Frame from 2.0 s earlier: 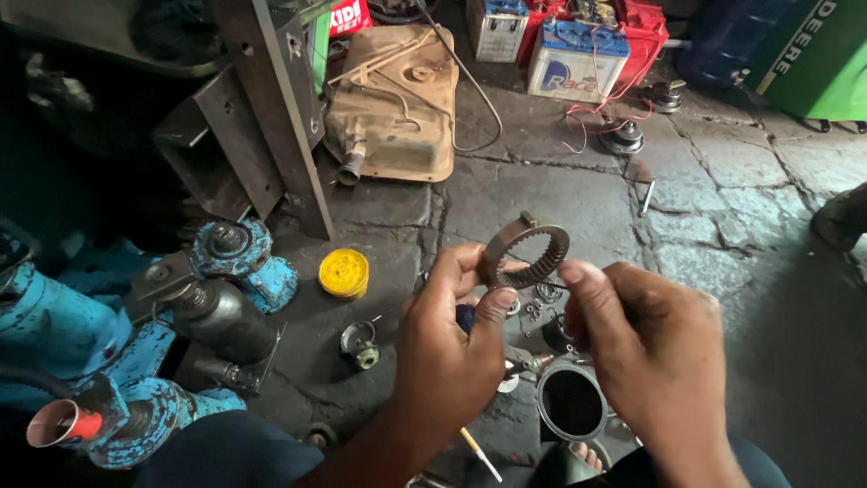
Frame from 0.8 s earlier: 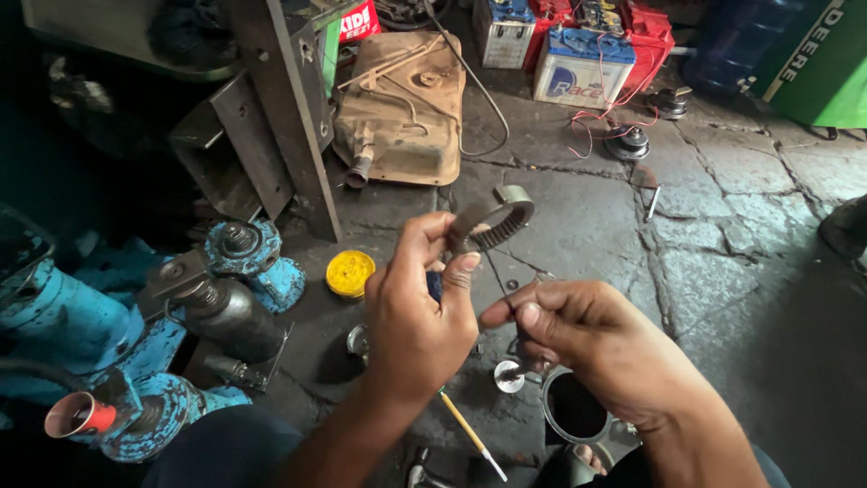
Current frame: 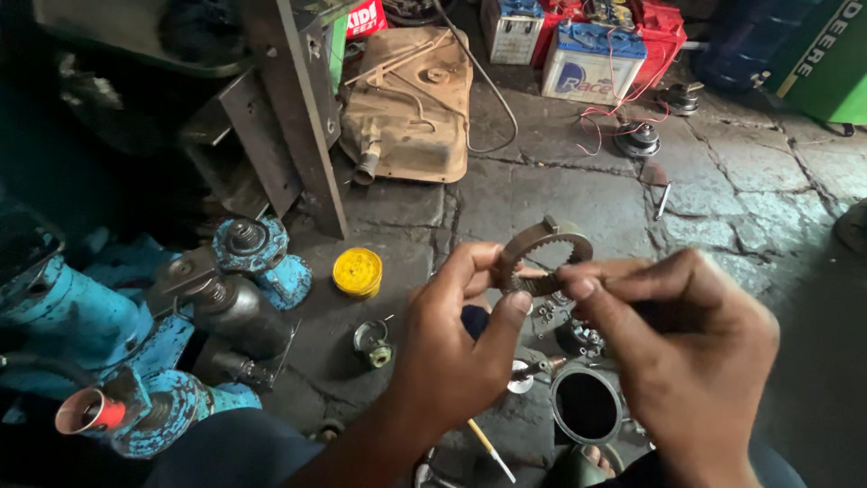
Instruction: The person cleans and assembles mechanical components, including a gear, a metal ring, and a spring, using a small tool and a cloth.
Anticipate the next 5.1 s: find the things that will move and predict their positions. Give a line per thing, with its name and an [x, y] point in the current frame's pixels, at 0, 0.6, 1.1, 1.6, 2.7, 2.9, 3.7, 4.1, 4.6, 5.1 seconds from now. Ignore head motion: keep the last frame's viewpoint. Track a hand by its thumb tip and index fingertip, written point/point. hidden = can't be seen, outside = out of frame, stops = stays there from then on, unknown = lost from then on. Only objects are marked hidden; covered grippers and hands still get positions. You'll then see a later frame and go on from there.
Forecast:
metal ring gear with internal teeth: [546, 258] [596, 282] [610, 286] [603, 300] [575, 272] [560, 228] [565, 242] [548, 234] [556, 246] [546, 242]
thin metal pick tool: [566, 278] [570, 297] [590, 296] [575, 312] [549, 297] hidden hidden hidden hidden [558, 288]
dark navy cloth rag: [474, 321] [504, 337] [514, 346] [510, 350] [519, 367] [504, 360] [524, 377] [528, 371] [517, 362] [493, 320]
left hand: [523, 297]/[510, 259] [565, 330]/[560, 292] [577, 337]/[568, 281] [585, 359]/[571, 334] [537, 280]/[547, 268] [530, 256]/[537, 238] [546, 285]/[543, 265] [556, 287]/[557, 257] [559, 306]/[568, 272] [542, 283]/[538, 267]
right hand: [586, 283]/[611, 297] [587, 299]/[608, 306] [609, 295]/[639, 321] [599, 319]/[633, 328] [566, 300]/[596, 347] [552, 288]/[576, 330] [574, 307]/[592, 318] [578, 277]/[603, 226] [599, 278]/[602, 244] [585, 293]/[601, 273]

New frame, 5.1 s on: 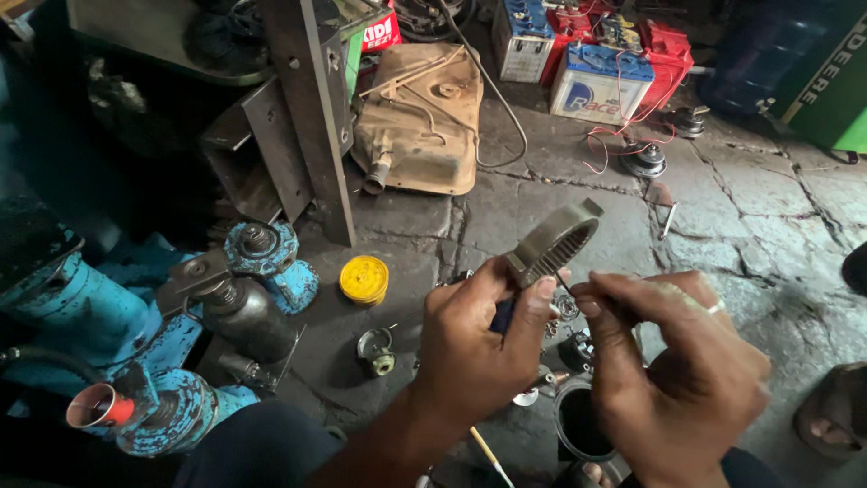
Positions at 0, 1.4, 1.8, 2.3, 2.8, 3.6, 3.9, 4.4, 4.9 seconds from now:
metal ring gear with internal teeth: [555, 244] [550, 238] [557, 242] [563, 253] [539, 229] [574, 301] [587, 308] [526, 240] [542, 239]
thin metal pick tool: [566, 287] [535, 306] [545, 299] [557, 291] [542, 286] hidden hidden hidden [568, 289]
dark navy cloth rag: [503, 317] [510, 336] [518, 355] [532, 367] [519, 353] [547, 360] [556, 365] [569, 375] [579, 383]
left hand: [550, 283]/[547, 268] [533, 267]/[531, 246] [529, 271]/[541, 261] [549, 283]/[554, 260] [529, 265]/[530, 244] [586, 293]/[578, 257] [562, 295]/[567, 265] [517, 258]/[517, 272] [538, 278]/[545, 262]
right hand: [592, 293]/[608, 274] [541, 333]/[555, 339] [626, 288]/[606, 279] [552, 309]/[545, 262] [548, 313]/[532, 306] [611, 350]/[575, 327] [622, 334]/[595, 339] [545, 286]/[527, 301] [591, 303]/[583, 322]

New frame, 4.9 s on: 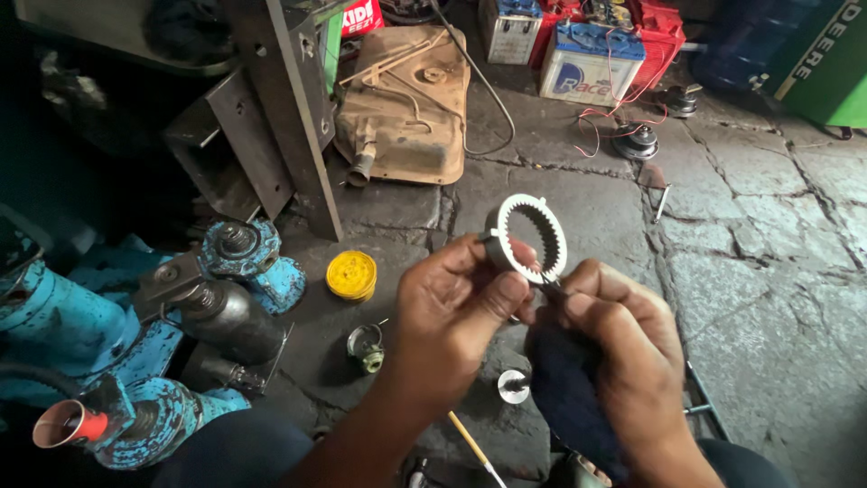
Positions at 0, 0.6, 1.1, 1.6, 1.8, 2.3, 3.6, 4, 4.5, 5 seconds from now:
metal ring gear with internal teeth: [527, 239] [507, 311] [502, 311] [504, 325] [492, 312] [493, 305] [511, 332] [521, 326] [532, 331] [508, 271]
thin metal pick tool: [557, 290] hidden hidden [567, 316] [566, 318] [564, 324] hidden [624, 321] [635, 326] [587, 266]
dark navy cloth rag: [570, 390] [571, 406] [568, 417] [580, 406] [582, 413] [585, 424] [636, 430] [655, 416] [675, 425] [619, 350]
left hand: [523, 281]/[531, 263] [494, 271]/[513, 283] [539, 266]/[501, 295] [543, 280]/[515, 313] [548, 277]/[503, 298] [554, 269]/[498, 296] [537, 264]/[518, 331] [549, 258]/[519, 330] [556, 261]/[548, 326] [534, 222]/[511, 263]
right hand: [581, 304]/[573, 325] [580, 352]/[577, 364] [577, 356]/[572, 366] [586, 341]/[588, 355] [586, 346]/[589, 359] [586, 347]/[585, 355] [655, 336]/[641, 359] [671, 323]/[669, 324] [676, 322]/[678, 331] [620, 261]/[616, 277]

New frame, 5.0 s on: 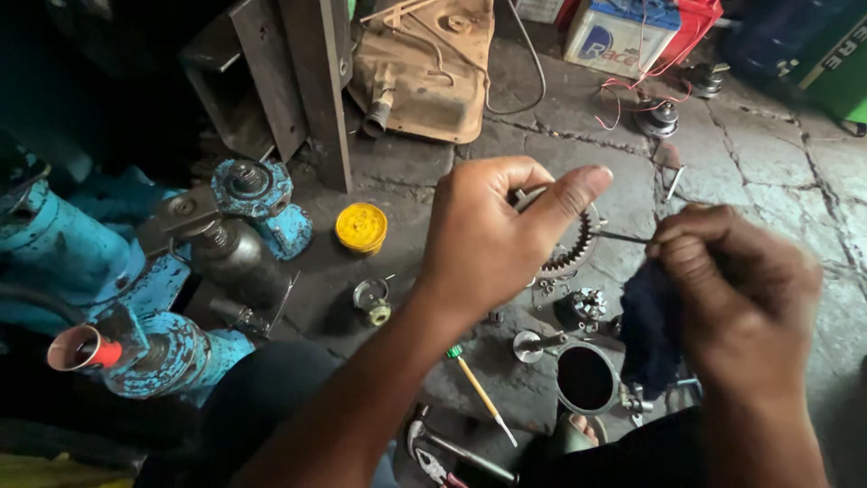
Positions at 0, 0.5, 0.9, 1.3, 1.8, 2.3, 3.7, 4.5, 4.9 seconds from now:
metal ring gear with internal teeth: [558, 233] [559, 229] [544, 225] [539, 232] [588, 261] [562, 232] [589, 334] [555, 241] [648, 179]
thin metal pick tool: [630, 240] [629, 238] [603, 256] [609, 252] [620, 254] [631, 255] [685, 325] [737, 215] [766, 153]
dark navy cloth rag: [652, 325] [651, 337] [607, 345] [619, 347] [661, 357] [653, 349] [720, 434] [704, 335] [780, 286]
left hand: [600, 184]/[559, 226] [609, 175]/[562, 217] [603, 178]/[548, 211] [584, 171]/[544, 226] [611, 195]/[609, 247] [629, 200]/[574, 214] [644, 264]/[598, 320] [615, 153]/[571, 209] [760, 58]/[670, 134]
right hand: [667, 237]/[659, 253] [689, 240]/[677, 257] [622, 280]/[611, 273] [642, 276]/[628, 275] [681, 266]/[674, 268] [681, 273]/[666, 280] [746, 328]/[726, 335] [726, 224]/[711, 224] outside/[823, 168]

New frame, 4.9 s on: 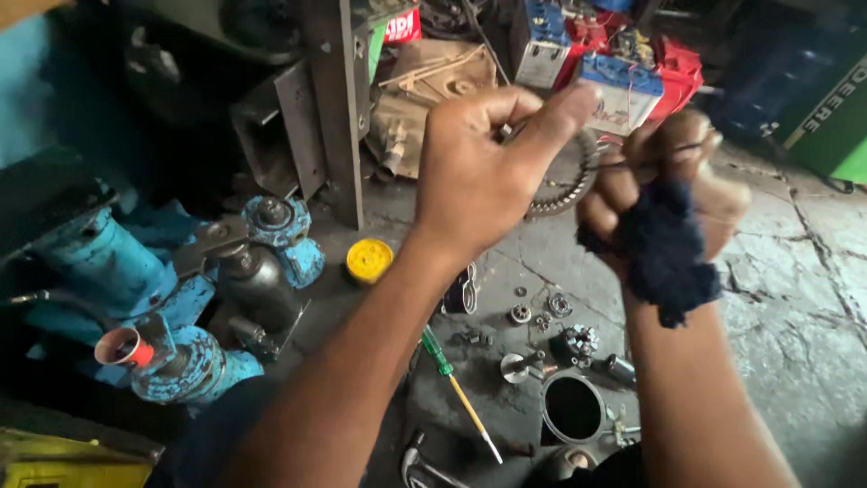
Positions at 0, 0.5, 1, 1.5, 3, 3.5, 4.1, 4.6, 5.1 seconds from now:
metal ring gear with internal teeth: [553, 169] [511, 173] [535, 171] [502, 188] [533, 170] [543, 178] [546, 185] [556, 191] [551, 202]
thin metal pick tool: [643, 157] [573, 170] [596, 168] [557, 199] [594, 187] [582, 204] [589, 208] [625, 227] [613, 229]
dark navy cloth rag: [664, 249] [598, 224] [634, 242] [577, 258] [623, 261] [614, 284] [620, 288] [653, 284] [634, 275]
left hand: [594, 93]/[570, 143] [540, 124]/[518, 167] [568, 123]/[544, 159] [525, 149]/[497, 189] [560, 127]/[534, 168] [580, 131]/[542, 163] [580, 131]/[547, 170] [565, 127]/[552, 181] [546, 126]/[546, 179]
right hand: [699, 137]/[679, 165] [607, 163]/[601, 164] [651, 148]/[643, 152] [585, 198]/[579, 200] [639, 186]/[628, 189] [624, 229]/[610, 241] [614, 247]/[604, 246] [687, 230]/[663, 244] [662, 214]/[638, 247]

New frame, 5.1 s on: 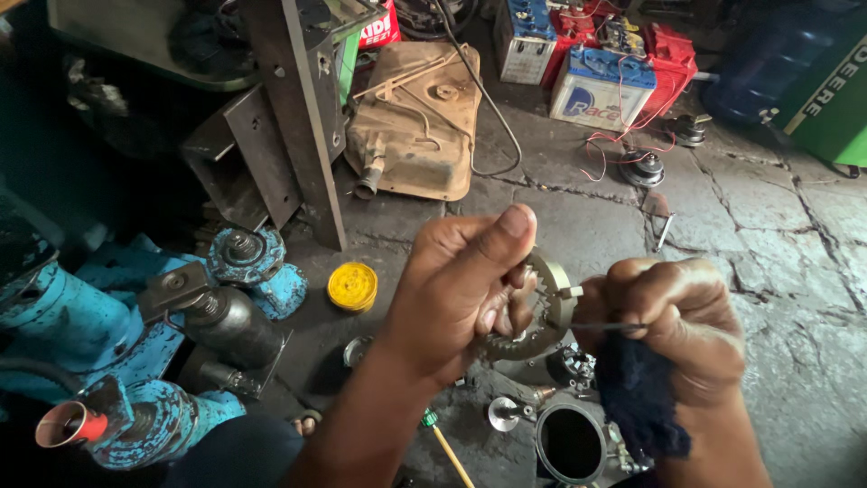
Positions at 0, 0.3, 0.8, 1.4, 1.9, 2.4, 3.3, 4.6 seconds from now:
metal ring gear with internal teeth: [526, 306] [517, 302] [502, 293] [500, 290] [527, 299] [495, 272] [473, 261] [482, 260]
thin metal pick tool: [607, 327] [598, 319] [576, 305] [582, 305] [577, 293] [572, 281] [537, 259] [512, 293]
dark navy cloth rag: [637, 393] [630, 399] [622, 394] [621, 398] [593, 372] [623, 385] [559, 383] [563, 317]
left hand: [513, 211]/[519, 272] [500, 207]/[495, 277] [499, 205]/[502, 256] [501, 200]/[501, 250] [553, 223]/[535, 286] [515, 192]/[492, 263] [486, 188]/[472, 250] [489, 187]/[473, 240]
right hand: [667, 318]/[639, 347] [642, 316]/[628, 331] [594, 324]/[585, 297] [591, 326]/[582, 298] [580, 298]/[576, 284] [635, 278]/[601, 303] [561, 249]/[549, 296] [518, 300]/[547, 273]

